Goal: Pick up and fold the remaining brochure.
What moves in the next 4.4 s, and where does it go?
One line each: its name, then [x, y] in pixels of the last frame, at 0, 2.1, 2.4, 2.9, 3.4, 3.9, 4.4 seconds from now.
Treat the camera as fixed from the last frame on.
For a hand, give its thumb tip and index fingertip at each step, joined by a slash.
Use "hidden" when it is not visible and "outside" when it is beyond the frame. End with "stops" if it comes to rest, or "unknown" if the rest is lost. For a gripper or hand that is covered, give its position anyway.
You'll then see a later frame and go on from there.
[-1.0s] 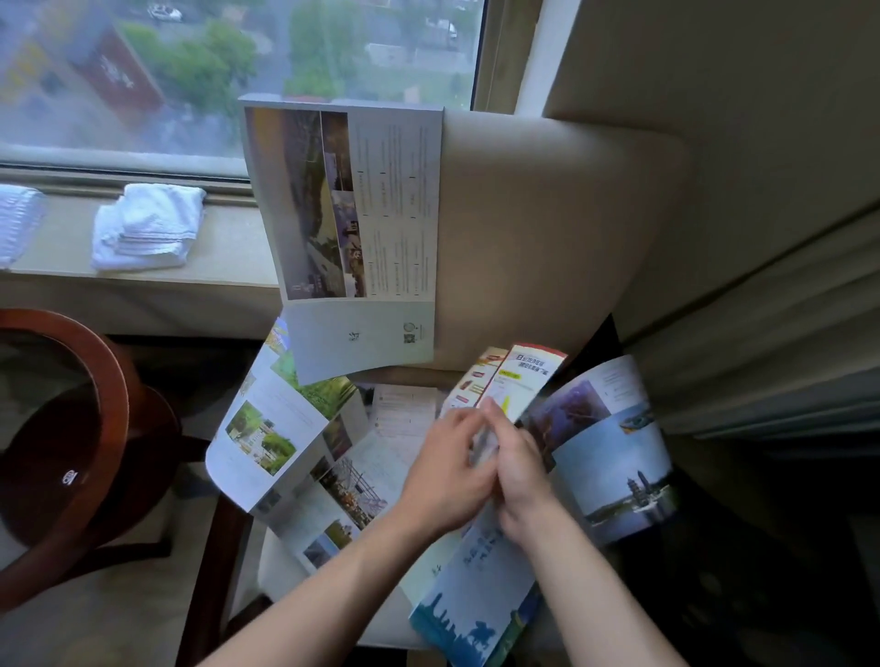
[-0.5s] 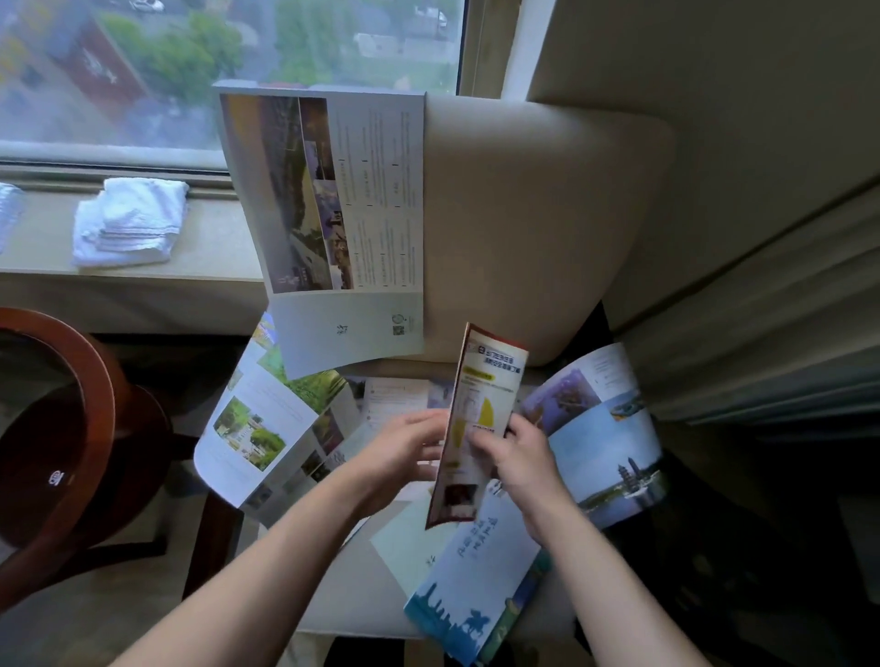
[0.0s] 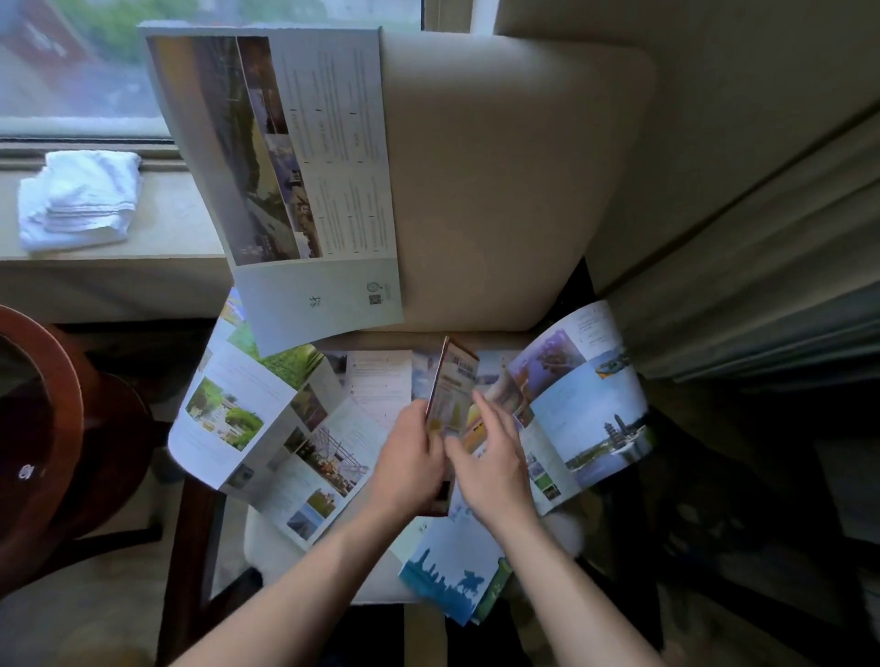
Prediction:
red-edged white and yellow leaflet: [451, 406] [476, 537] stops
brochure with colorful field cover: [575, 402] hidden [545, 293] [397, 73] outside [398, 111] [275, 250]

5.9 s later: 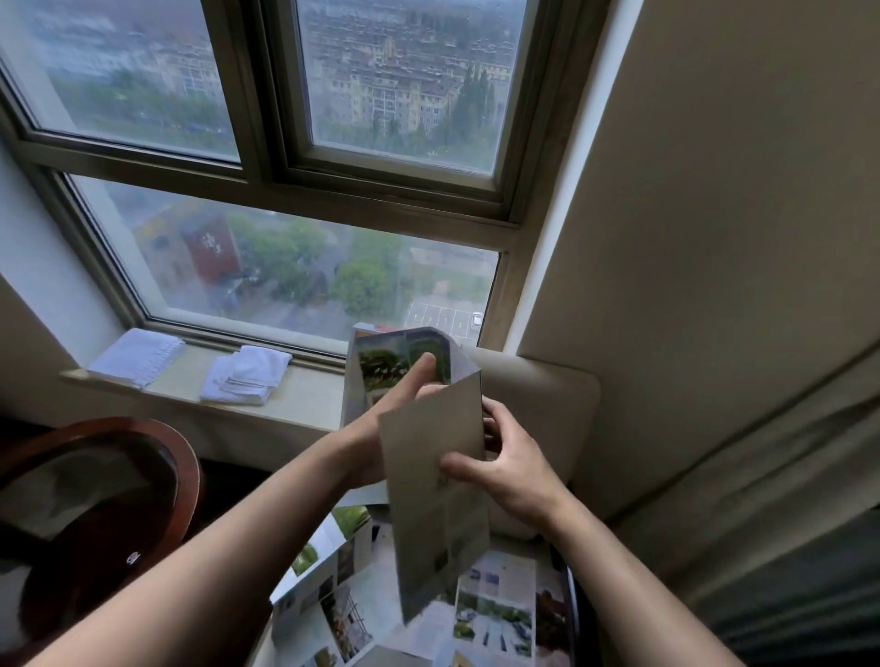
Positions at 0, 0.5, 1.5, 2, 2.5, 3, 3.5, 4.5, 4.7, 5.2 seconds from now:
brochure with colorful field cover: [429, 468] [491, 470] [486, 457] [493, 539] outside outside outside [410, 602] stops
left hand: [444, 360]/[478, 405] [376, 381]/[408, 399] [453, 450]/[464, 444] [495, 534]/[491, 503] [458, 635]/[453, 637] outside outside [293, 532]/[283, 502] [288, 557]/[276, 527] [356, 435]/[345, 405]
right hand: [440, 463]/[462, 402] [504, 462]/[495, 451] [517, 458]/[507, 433] [509, 524]/[503, 508] outside/[538, 643] outside outside [371, 530]/[396, 510] [416, 456]/[457, 460] [422, 424]/[448, 422]

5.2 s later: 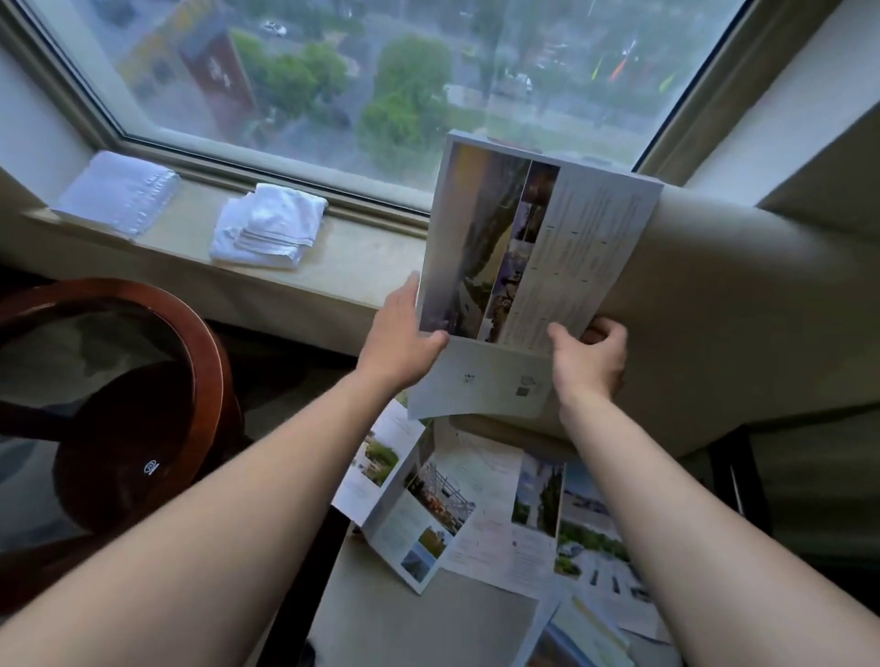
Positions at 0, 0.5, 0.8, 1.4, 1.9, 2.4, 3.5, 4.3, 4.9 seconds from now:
brochure with horse statue cover: [520, 268] [537, 290] [573, 295] [713, 290] [859, 313] outside [812, 297] [715, 293] [779, 491]
left hand: [445, 333]/[425, 282] [450, 283]/[445, 286] [463, 211]/[464, 208] outside/[614, 21] unknown
right hand: [553, 320]/[591, 318] [616, 289]/[627, 282] [721, 225]/[736, 211] outside unknown

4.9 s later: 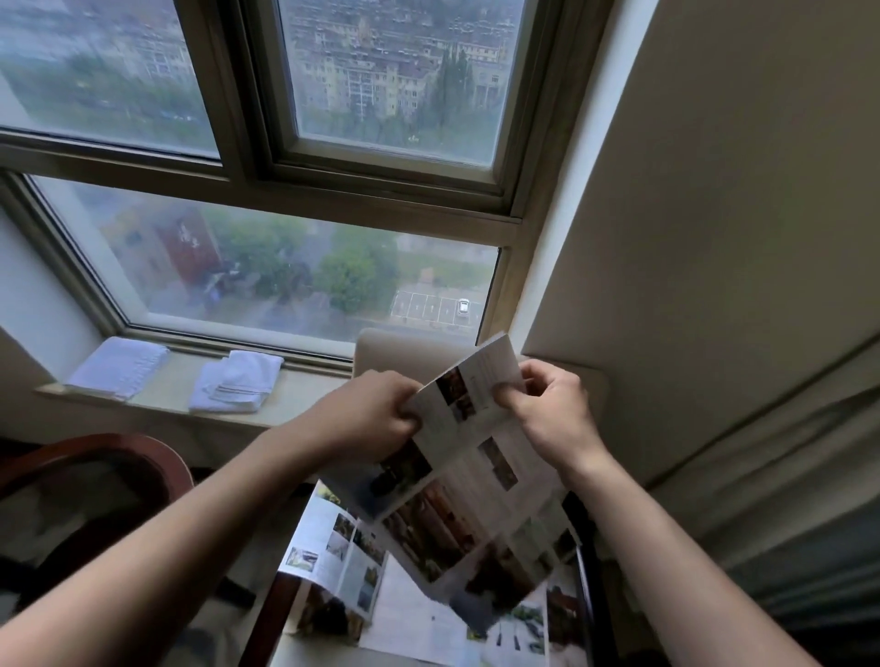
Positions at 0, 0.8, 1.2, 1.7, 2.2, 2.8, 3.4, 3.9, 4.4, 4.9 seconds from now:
brochure with horse statue cover: [454, 481] [487, 477] [461, 459] [450, 474] [449, 503] [487, 552] outside outside outside outside
brochure with blossom cover: [334, 553] [334, 553] [334, 553] [334, 553] [334, 553] [334, 553] [334, 553] [334, 553] [334, 553] [339, 520]
left hand: [412, 418]/[422, 427] [435, 436]/[442, 424] [439, 430]/[457, 415] [421, 452]/[433, 448] [425, 450]/[437, 431] [461, 544]/[466, 514] outside outside [326, 552]/[308, 541] [298, 538]/[299, 520]
right hand: [494, 389]/[492, 381] [515, 390]/[496, 415] [507, 448]/[494, 451] [490, 414]/[504, 405] [487, 482]/[470, 396] [513, 599]/[541, 539] outside outside [427, 593]/[448, 570] [299, 523]/[321, 519]

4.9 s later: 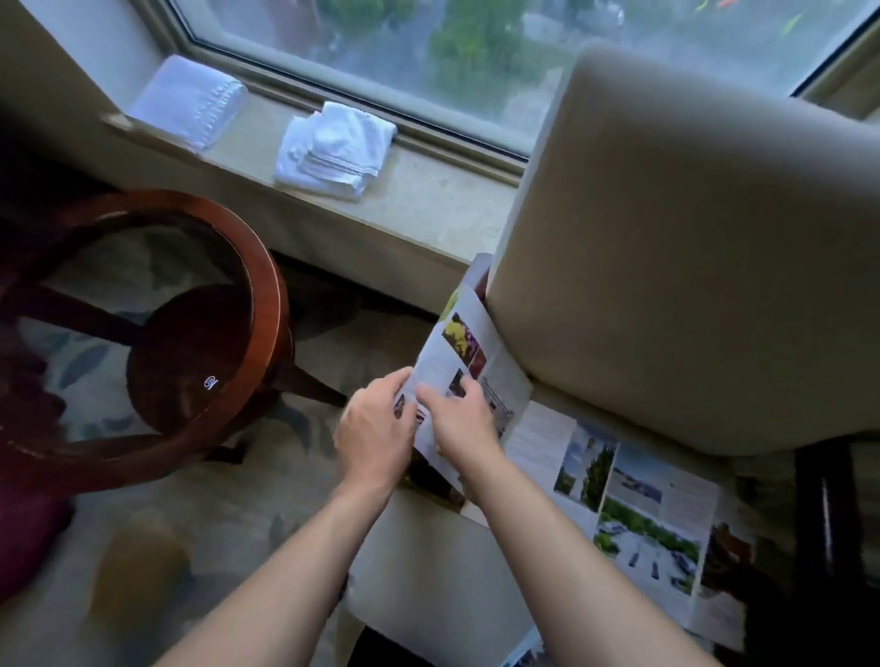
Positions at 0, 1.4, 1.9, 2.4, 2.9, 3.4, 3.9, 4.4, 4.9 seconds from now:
brochure with blossom cover: [461, 378] hidden hidden outside outside outside outside outside [848, 487]
left hand: [410, 396]/[412, 372] [779, 408]/[747, 476] [818, 481]/[807, 511] [828, 649]/outside [781, 306]/[844, 345] outside outside outside outside

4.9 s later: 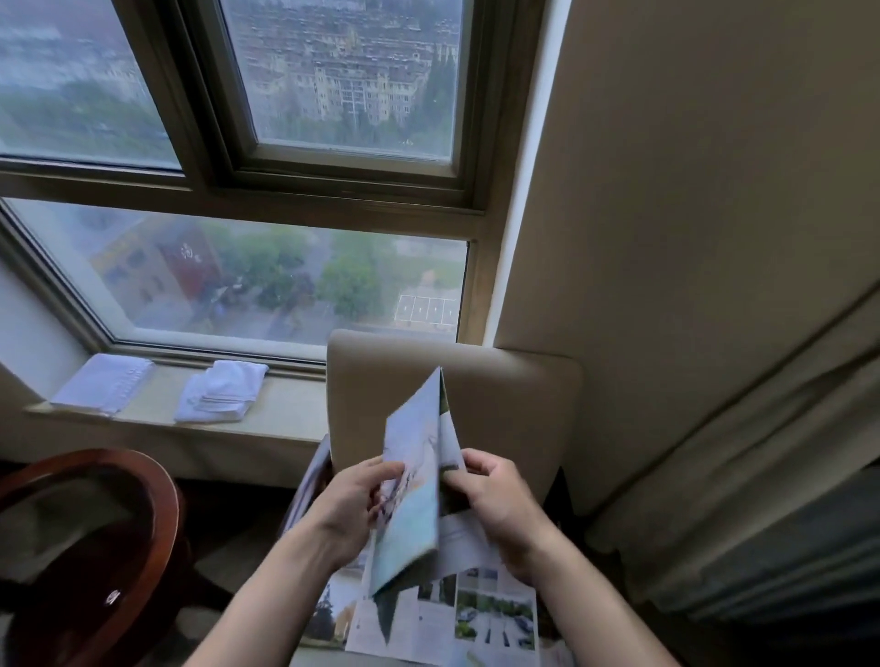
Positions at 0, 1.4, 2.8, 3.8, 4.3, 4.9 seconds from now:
brochure with blossom cover: [419, 488] [401, 461] outside outside outside outside
left hand: [408, 470]/[412, 463] [401, 484]/[400, 420] outside outside [439, 654]/[447, 624] outside
right hand: [436, 477]/[426, 470] [400, 472]/[403, 435] outside outside outside/[498, 656] outside

